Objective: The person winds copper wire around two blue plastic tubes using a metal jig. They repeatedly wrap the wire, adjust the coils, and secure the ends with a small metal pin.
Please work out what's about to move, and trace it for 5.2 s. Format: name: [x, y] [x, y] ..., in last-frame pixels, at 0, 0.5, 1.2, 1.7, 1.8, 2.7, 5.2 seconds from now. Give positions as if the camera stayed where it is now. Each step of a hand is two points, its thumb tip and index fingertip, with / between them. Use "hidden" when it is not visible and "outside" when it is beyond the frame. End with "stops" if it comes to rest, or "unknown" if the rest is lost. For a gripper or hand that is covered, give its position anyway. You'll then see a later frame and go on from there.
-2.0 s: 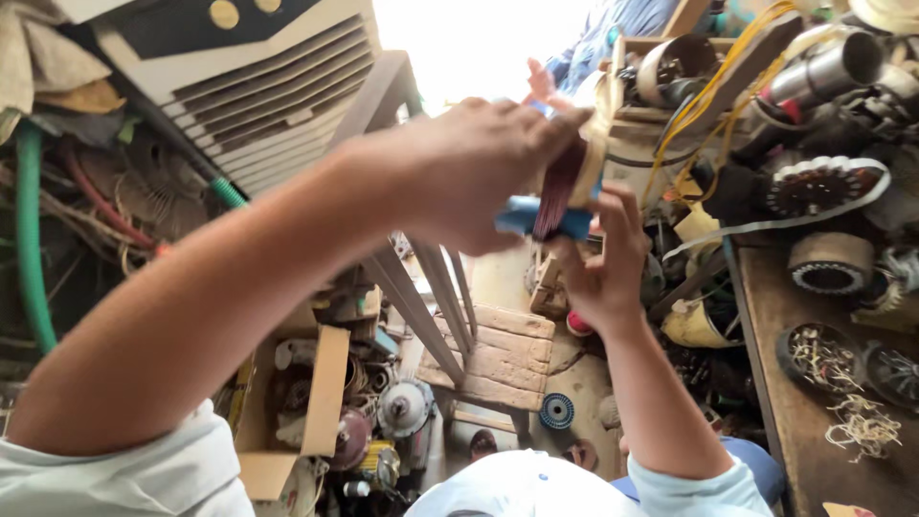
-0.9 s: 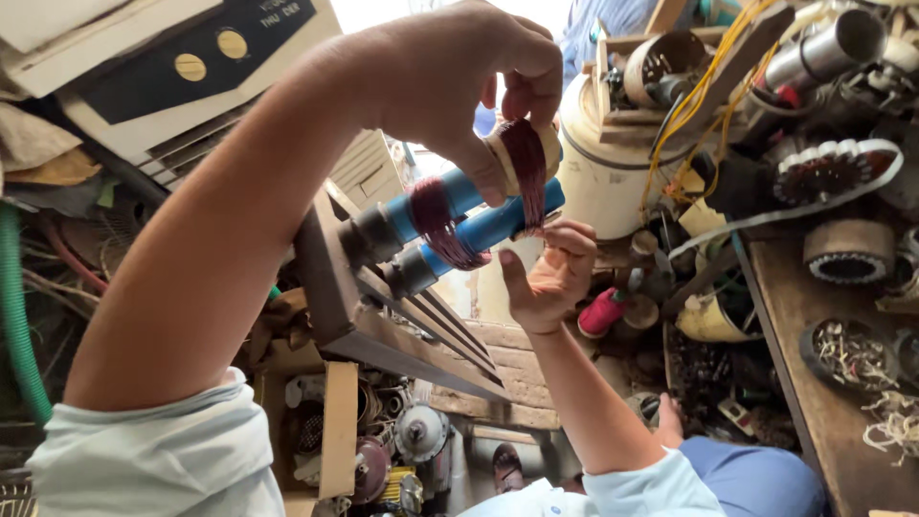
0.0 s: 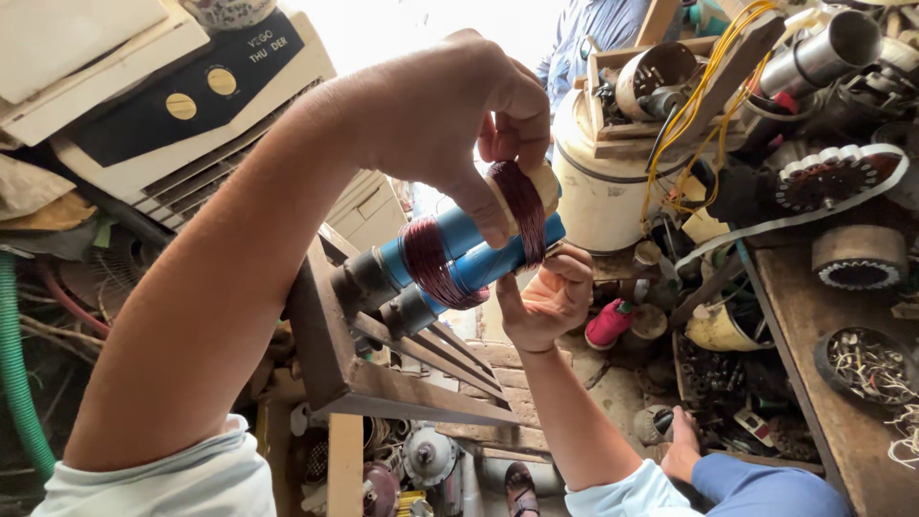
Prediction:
metal winding jig with two blue tubes: [399, 292] [395, 288] [394, 285] [401, 281] [400, 281] [388, 295] [320, 322]
curved tan spacer: [531, 194] [543, 185] [543, 180] [546, 180] [543, 183] [538, 171] hidden
thin tan spacer: [543, 256] [547, 248] [547, 246] [544, 248] [543, 248] [640, 183] hidden
thick copper wire coil: [523, 208] [519, 216] [519, 220] [492, 243] [486, 250] [455, 282] [359, 269]
narrow copper wire coil: hidden hidden hidden hidden hidden [544, 232] [479, 232]
left hand: [502, 233]/[522, 163] [542, 161]/[514, 150] [533, 165]/[500, 154] [540, 211]/[492, 179] [534, 227]/[485, 171] [460, 245]/[494, 161] [458, 185]/[465, 174]
right hand: [501, 271]/[549, 260] [498, 262]/[549, 255] [498, 259]/[544, 257] [498, 277]/[534, 258] [532, 273]/[538, 261] [624, 222]/[684, 178] [525, 288]/[545, 279]

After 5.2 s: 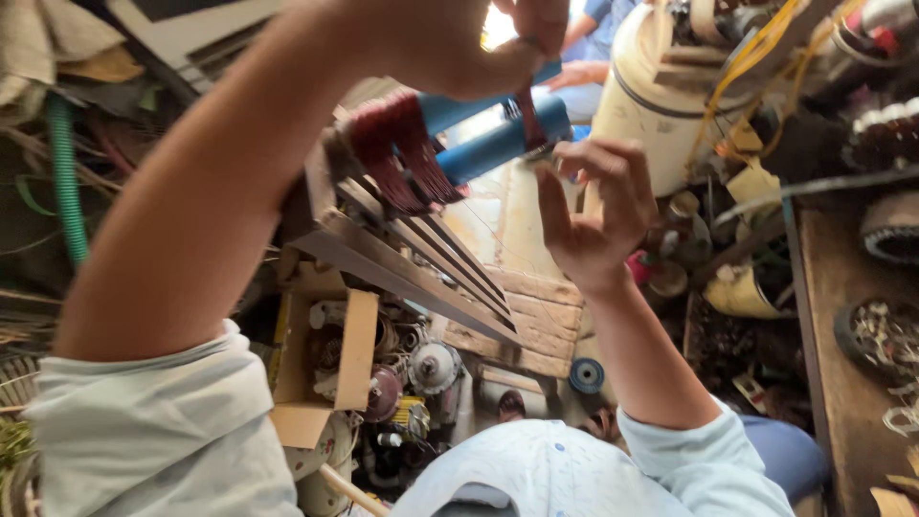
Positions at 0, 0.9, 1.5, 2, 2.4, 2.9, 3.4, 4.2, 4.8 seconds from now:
metal winding jig with two blue tubes: [366, 187] [357, 163] [349, 149] [308, 112] [355, 134] [386, 137] [436, 180] [409, 135] [403, 127]
copper wire coil: [382, 155] [382, 155] [382, 155] [382, 155] [382, 155] [382, 155] [399, 143] [429, 120] [430, 102]
thick copper wire coil: [416, 151] [416, 151] [416, 151] [416, 151] [416, 151] [416, 151] [436, 137] [468, 116] [470, 89]
narrow copper wire coil: [528, 118] [522, 91] [484, 77] [459, 100] [499, 113] [536, 112] hidden hidden [536, 51]
left hand: [517, 56]/[526, 46] [524, 48]/[521, 40] [472, 55]/[477, 34] [462, 73]/[469, 72] [486, 99]/[502, 90] [533, 102]/[550, 91] [582, 114]/[609, 70] [564, 148]/[584, 95] [224, 103]/[212, 21]
right hand: [562, 187]/[584, 178] [548, 156]/[554, 154] [521, 150]/[526, 152] [566, 163]/[574, 105] [670, 193]/[600, 60] [641, 220]/[627, 93] [609, 187]/[653, 87] [604, 168]/[662, 122] [572, 41]/outside

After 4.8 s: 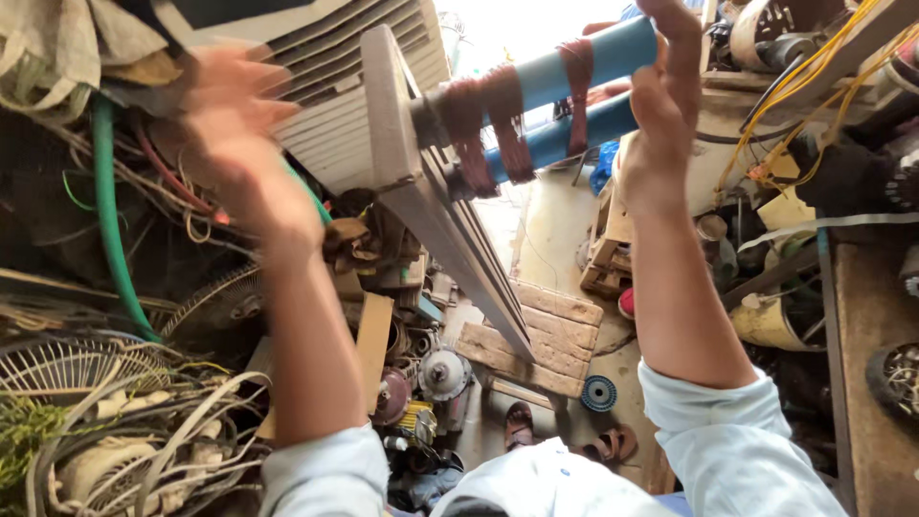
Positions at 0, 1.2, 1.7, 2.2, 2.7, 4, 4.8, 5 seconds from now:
metal winding jig with two blue tubes: [438, 158] [409, 490] [475, 449] [490, 446] [486, 434] [461, 420] [414, 322] [392, 204]
copper wire coil: [465, 132] outside [433, 516] [450, 494] hidden hidden [450, 297] [407, 175]
thick copper wire coil: [507, 122] outside hidden hidden hidden hidden [474, 283] [438, 182]
narrow copper wire coil: [577, 89] [441, 438] [494, 441] [509, 433] [487, 443] [466, 461] [555, 291] [574, 255]
left hand: [268, 136]/[260, 52] [314, 474]/[351, 372] [466, 438]/[440, 421] [396, 399]/[449, 356] [409, 425]/[465, 372] [465, 461]/[439, 443] [178, 448]/[194, 361] [431, 424]/[368, 318]
right hand: [615, 83]/[628, 22] [478, 461]/[493, 335] [541, 431]/[550, 415] [556, 403]/[549, 367] [545, 404]/[529, 370] [486, 446]/[496, 436] [484, 188]/[521, 208] [454, 86]/[492, 119]

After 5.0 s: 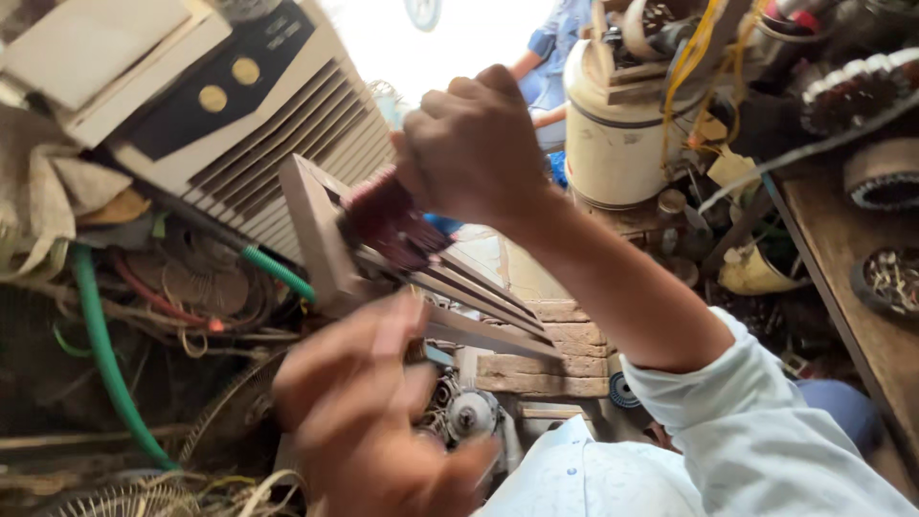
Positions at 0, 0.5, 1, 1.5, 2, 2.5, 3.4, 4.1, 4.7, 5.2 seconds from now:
metal winding jig with two blue tubes: [373, 251] [404, 221] [435, 219] [414, 204] [429, 208] [425, 201] [424, 199] [416, 199] [426, 201] [428, 204]
narrow copper wire coil: [540, 245] [554, 169] [588, 179] [588, 175] [587, 171] [586, 167] hidden [585, 190] [590, 214] [594, 234]
copper winding wire: hidden hidden hidden hidden [677, 268] [645, 152] [691, 163] [662, 176] [660, 213] [646, 241]
left hand: [455, 408]/[379, 340] [610, 190]/[556, 147] [649, 201]/[610, 164] [616, 162]/[581, 132] [643, 177]/[607, 134] [608, 187]/[597, 125] [624, 191]/[626, 132] [608, 205]/[604, 147] [625, 236]/[621, 181] [613, 254]/[607, 211]
right hand: [397, 137]/[438, 155] [639, 116]/[637, 107] [556, 233]/[561, 209] [678, 262]/[677, 254] [749, 289]/[764, 295] [640, 141]/[639, 159] [696, 328]/[706, 346] [616, 242]/[619, 262] [660, 319]/[666, 333] [688, 245]/[688, 239]

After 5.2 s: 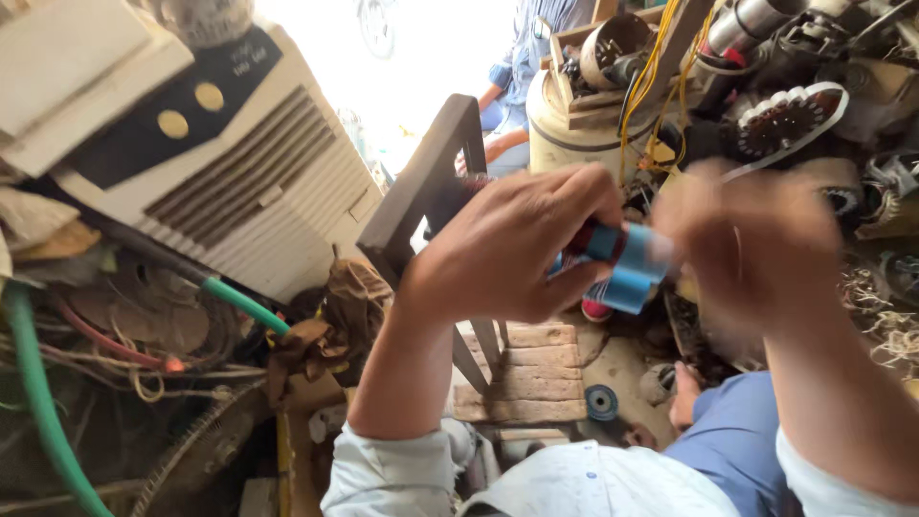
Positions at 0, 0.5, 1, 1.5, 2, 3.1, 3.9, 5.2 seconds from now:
metal winding jig with two blue tubes: [428, 215] [432, 217] [438, 214] [415, 216] [412, 200] [414, 211] [424, 209] [423, 199]
narrow copper wire coil: [582, 237] [578, 233] [590, 224] [568, 211] [571, 201] [571, 212] [581, 220] [586, 206]
copper winding wire: [619, 247] [605, 245] [620, 232] [605, 222] [618, 213] [611, 218] [623, 225] [637, 208]
left hand: [598, 256]/[592, 216] [599, 253]/[593, 216] [607, 240]/[605, 205] [592, 234]/[582, 195] [595, 224]/[584, 182] [585, 228]/[588, 189] [590, 240]/[597, 192] [594, 225]/[605, 176]
right hand: [656, 248]/[656, 244] [626, 229]/[619, 236] [619, 252]/[625, 232] [572, 312]/[587, 262] [619, 353]/[632, 335] [638, 252]/[611, 232] [612, 244]/[620, 227] [591, 319]/[596, 307]

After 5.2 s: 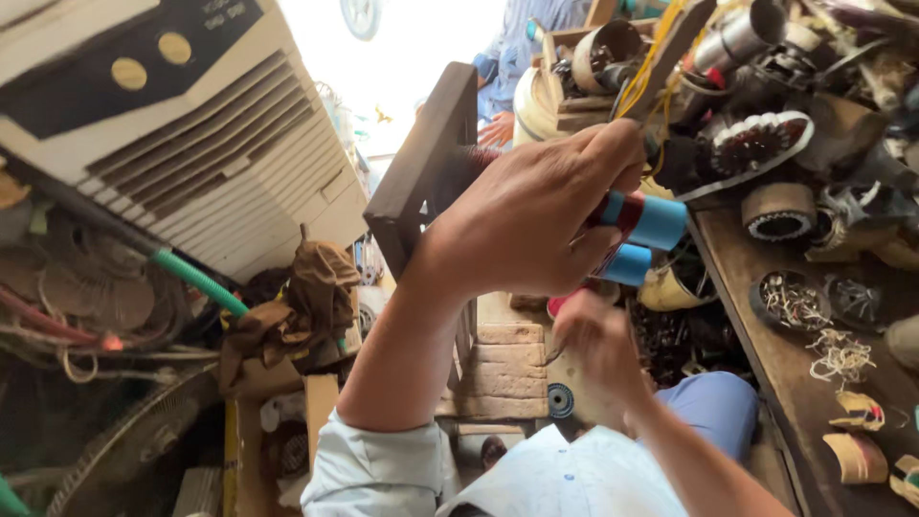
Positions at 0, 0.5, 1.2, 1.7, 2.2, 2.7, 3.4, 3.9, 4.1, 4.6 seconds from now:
metal winding jig with two blue tubes: [428, 187] [433, 202] [458, 218] [431, 197] [425, 194] [429, 208] [450, 216] [433, 214] [424, 198] [437, 191]
narrow copper wire coil: [597, 210] [599, 223] [604, 255] [576, 223] [573, 215] [587, 226] [607, 255] [581, 240] [579, 219] [595, 213]
copper winding wire: [629, 215] [618, 231] [591, 262] [570, 240] [573, 232] [589, 239] [612, 265] [584, 248] [591, 228] [616, 222]
left hand: [601, 229]/[623, 181] [604, 243]/[630, 203] [613, 275]/[628, 236] [595, 249]/[601, 201] [579, 242]/[590, 198] [583, 245]/[600, 204] [601, 269]/[619, 225] [582, 260]/[604, 212] [575, 242]/[600, 188] [587, 234]/[620, 174]
right hand: [575, 322]/[581, 311] [596, 355]/[593, 339] [577, 305]/[582, 287] [571, 309]/[563, 303] [544, 345]/[547, 353] [563, 392]/[561, 390] [629, 248]/[621, 251] [574, 256]/[572, 259] [568, 368]/[570, 370] [607, 336]/[608, 353]

